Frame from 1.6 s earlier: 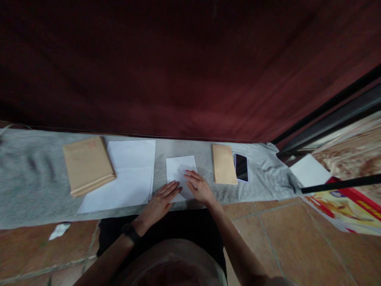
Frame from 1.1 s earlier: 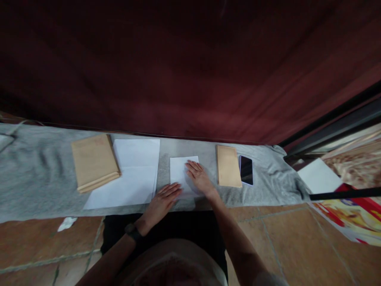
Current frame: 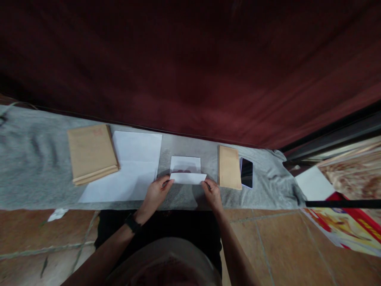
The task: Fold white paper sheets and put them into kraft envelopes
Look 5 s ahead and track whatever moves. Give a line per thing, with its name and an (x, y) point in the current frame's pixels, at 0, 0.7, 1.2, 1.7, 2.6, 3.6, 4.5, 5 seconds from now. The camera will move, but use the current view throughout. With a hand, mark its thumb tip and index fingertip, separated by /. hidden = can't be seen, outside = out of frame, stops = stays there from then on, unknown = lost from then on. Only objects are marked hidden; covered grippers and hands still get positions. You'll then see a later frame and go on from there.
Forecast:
left hand: (172, 180)/(172, 182) (173, 168)/(172, 169) (173, 166)/(171, 167) (174, 165)/(170, 166) (181, 167)/(181, 163) unknown
right hand: (203, 183)/(200, 183) (202, 171)/(200, 172) (201, 169)/(200, 171) (201, 168)/(200, 170) (181, 175)/(183, 163) (197, 171)/(200, 161) (192, 174)/(196, 163) (192, 174)/(196, 163)

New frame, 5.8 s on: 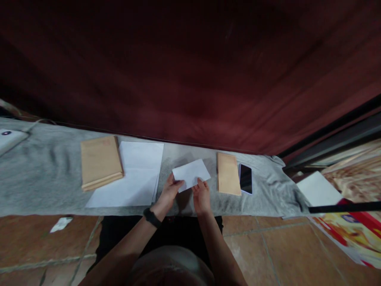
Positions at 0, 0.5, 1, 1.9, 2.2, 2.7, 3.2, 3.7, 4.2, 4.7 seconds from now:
folded white paper sheet: (191, 175) (187, 180) stops
left hand: (184, 181)/(182, 172) (176, 182)/(175, 169) (197, 189)/(195, 175) (188, 187)/(187, 175) (187, 187)/(187, 175) (186, 186)/(186, 174) (185, 185)/(181, 172) (199, 190)/(202, 181) (201, 184)/(203, 173) (191, 195)/(191, 181)
right hand: (200, 179)/(198, 176) (193, 185)/(192, 175) (184, 192)/(186, 178) (197, 187)/(200, 176) (194, 186)/(197, 174) (192, 184)/(195, 174) (198, 190)/(199, 179) (198, 200)/(196, 191) stops

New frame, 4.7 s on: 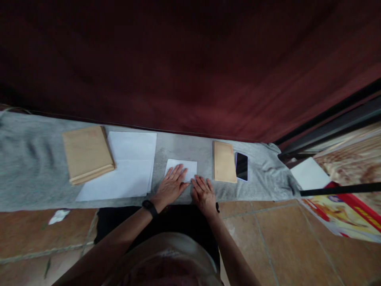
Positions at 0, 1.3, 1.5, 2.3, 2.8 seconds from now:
folded white paper sheet: (182, 171) (181, 171) (182, 171) (179, 162) (178, 171)
left hand: (187, 184)/(187, 171) (176, 185)/(173, 170) (176, 185)/(173, 170) (176, 168)/(180, 168) (181, 181)/(183, 183)
right hand: (194, 191)/(191, 180) (191, 174)/(198, 164) (194, 174)/(197, 166) (193, 168)/(188, 163) (181, 179)/(180, 171)

